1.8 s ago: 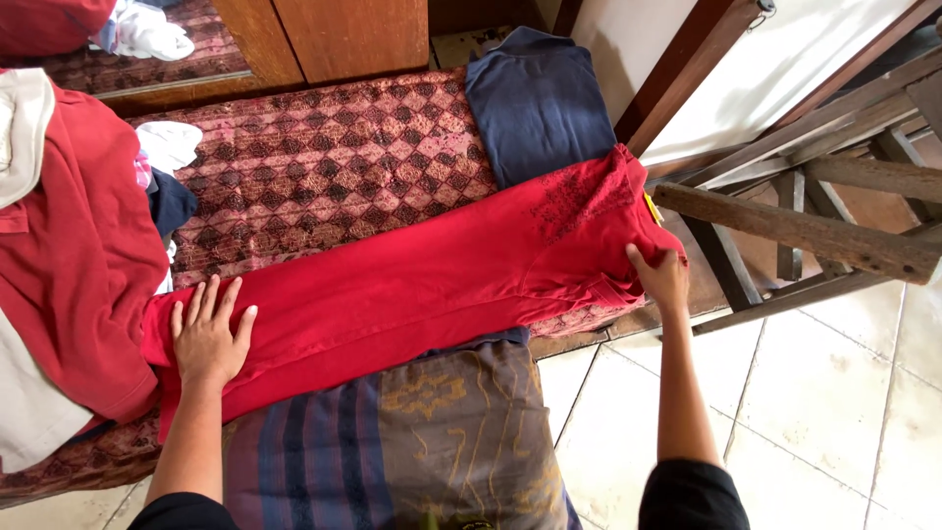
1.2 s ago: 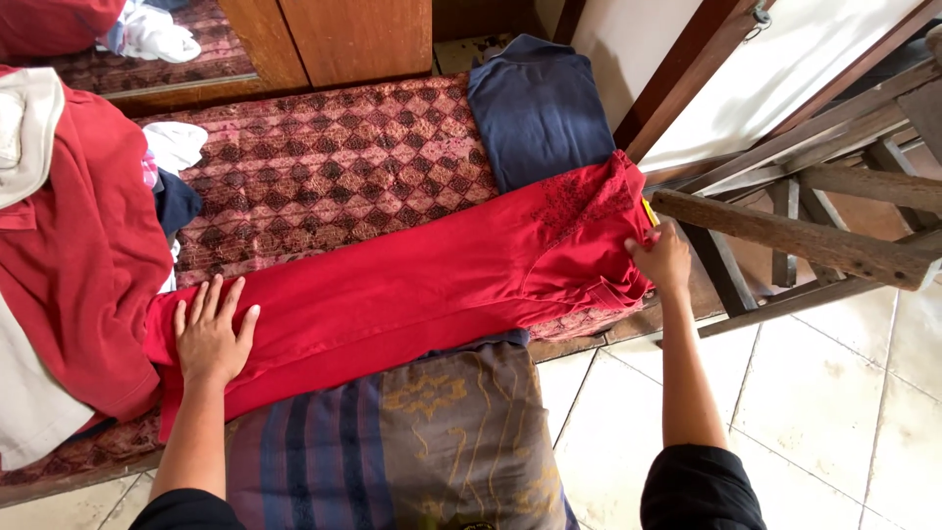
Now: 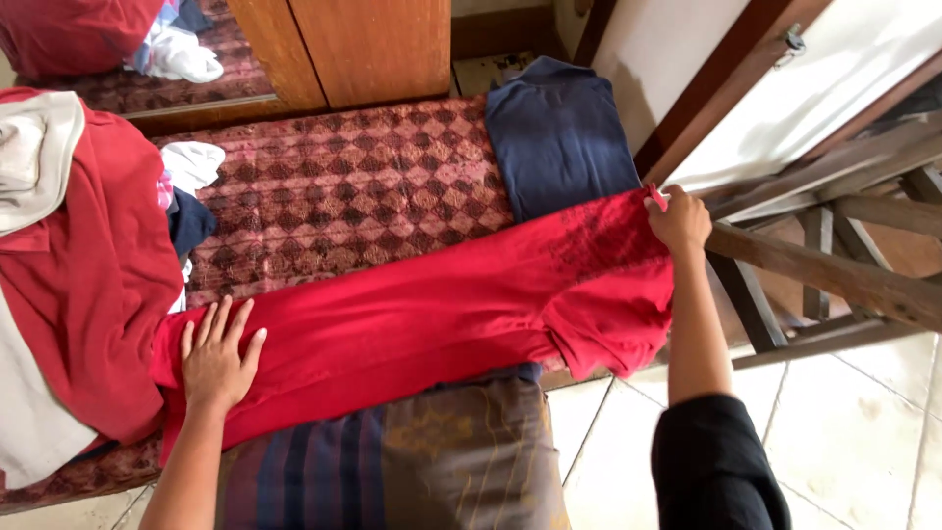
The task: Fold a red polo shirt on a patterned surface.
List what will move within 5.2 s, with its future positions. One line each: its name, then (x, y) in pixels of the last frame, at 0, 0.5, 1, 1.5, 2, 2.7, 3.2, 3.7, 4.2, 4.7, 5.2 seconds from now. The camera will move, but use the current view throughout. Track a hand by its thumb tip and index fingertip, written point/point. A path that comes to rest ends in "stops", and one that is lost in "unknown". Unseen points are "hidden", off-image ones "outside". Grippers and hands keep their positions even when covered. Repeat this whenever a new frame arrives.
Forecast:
bright red polo shirt with black print: (424, 317) (435, 316) (434, 317) (434, 317) (434, 317) (434, 317) (434, 317) (451, 319) (436, 324) (428, 310) (428, 310)
left hand: (263, 329)/(248, 295) (264, 328)/(250, 294) (264, 324)/(251, 290) (337, 323)/(333, 286) (339, 324)/(335, 287) (499, 291)/(501, 263) (253, 309)/(245, 280) (245, 326)/(222, 302) (222, 336)/(198, 308) (151, 298)/(148, 300) (228, 334)/(214, 302)
right hand: (648, 198)/(664, 195) (653, 190)/(670, 195) (678, 177)/(689, 174) (612, 225)/(615, 204) (634, 225)/(638, 206) (557, 244)/(563, 221) (540, 250)/(553, 222) (369, 319)/(363, 284) (366, 319)/(363, 285) (370, 310)/(367, 277) (370, 306)/(368, 273)

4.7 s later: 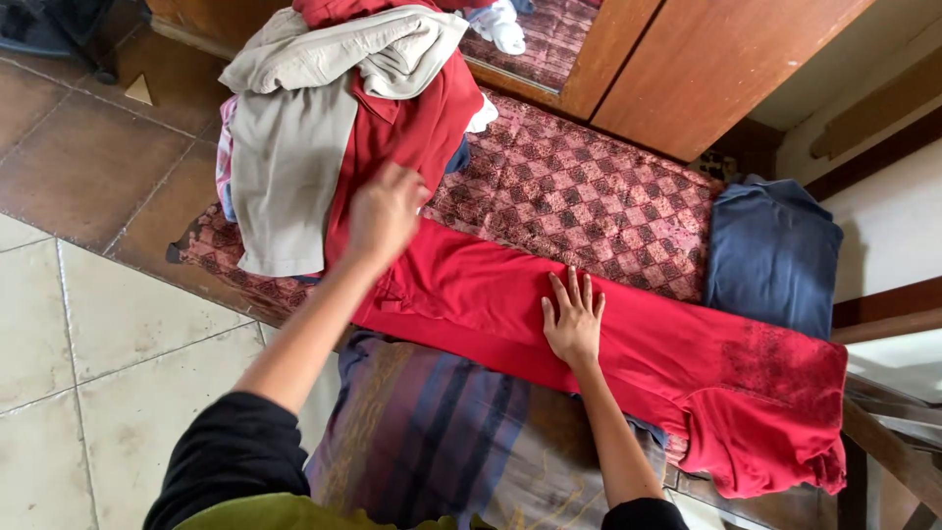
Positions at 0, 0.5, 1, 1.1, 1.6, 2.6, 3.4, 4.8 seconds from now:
left hand: (426, 197)/(421, 196) (432, 252)/(434, 221) (431, 254)/(431, 222) (430, 254)/(431, 223) (432, 254)/(431, 222) (431, 248)/(434, 215) (470, 247)/(468, 220) (576, 298)/(579, 266)
right hand: (544, 300)/(555, 272) (545, 296)/(557, 269) (436, 261)/(456, 232) (456, 278)/(463, 246) (496, 275)/(524, 250) (673, 308)/(702, 295) (731, 357)/(758, 346) (752, 368)/(778, 355)

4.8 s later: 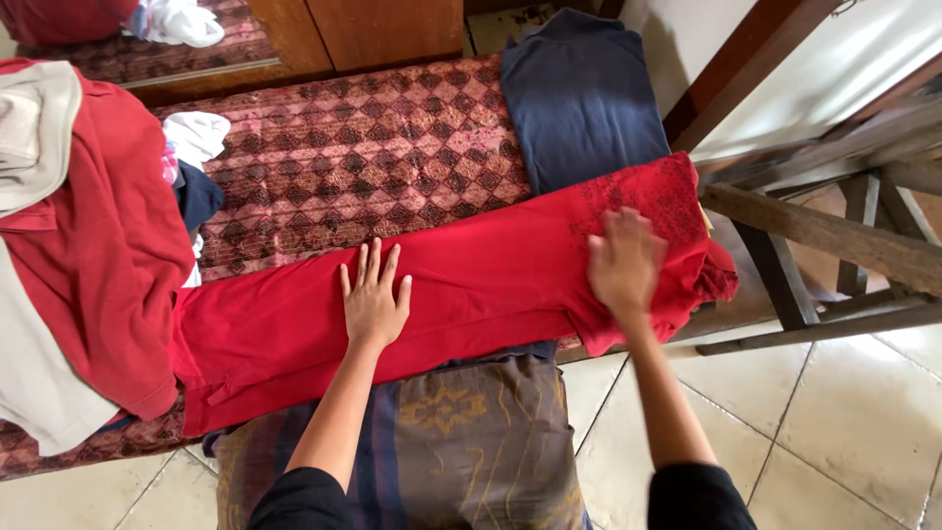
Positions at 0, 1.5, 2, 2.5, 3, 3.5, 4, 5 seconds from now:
bright red polo shirt with black print: (447, 291) (425, 287) (423, 296) (420, 289) (421, 295) (422, 301) (425, 298) (433, 303)
left hand: (408, 277)/(394, 244) (593, 334)/(612, 323) (585, 302)/(584, 299) (556, 271)/(538, 253) (540, 256)/(526, 229) (534, 311)/(514, 276) (541, 287)/(524, 265) (562, 290)/(558, 249)
right hand: (611, 237)/(629, 208) (650, 355)/(653, 349) (697, 293)/(696, 274) (642, 237)/(660, 226) (622, 200)/(633, 193) (653, 271)/(673, 278) (678, 266)/(690, 258) (592, 233)/(605, 208)

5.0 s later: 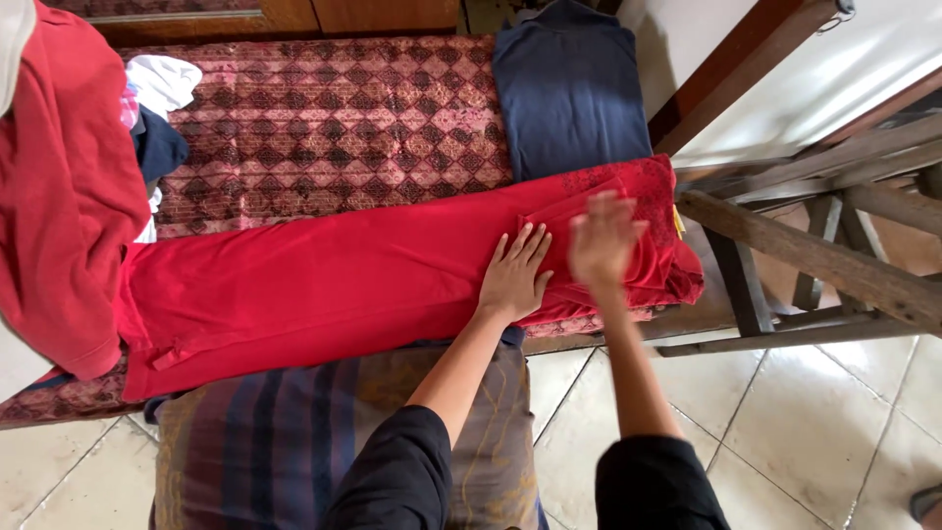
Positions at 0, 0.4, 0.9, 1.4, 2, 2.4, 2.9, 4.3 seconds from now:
left hand: (549, 274)/(548, 233) (547, 270)/(546, 232) (542, 268)/(548, 231) (352, 301)/(321, 270) (240, 282)/(225, 250) (157, 325)/(144, 290) (169, 330)/(147, 294) (181, 325)/(150, 292)
right hand: (583, 220)/(599, 197) (588, 217)/(609, 192) (572, 228)/(593, 202) (548, 233)/(564, 205) (543, 232)/(560, 202) (484, 229)/(495, 195) (202, 320)/(199, 276) (355, 269)/(361, 237)

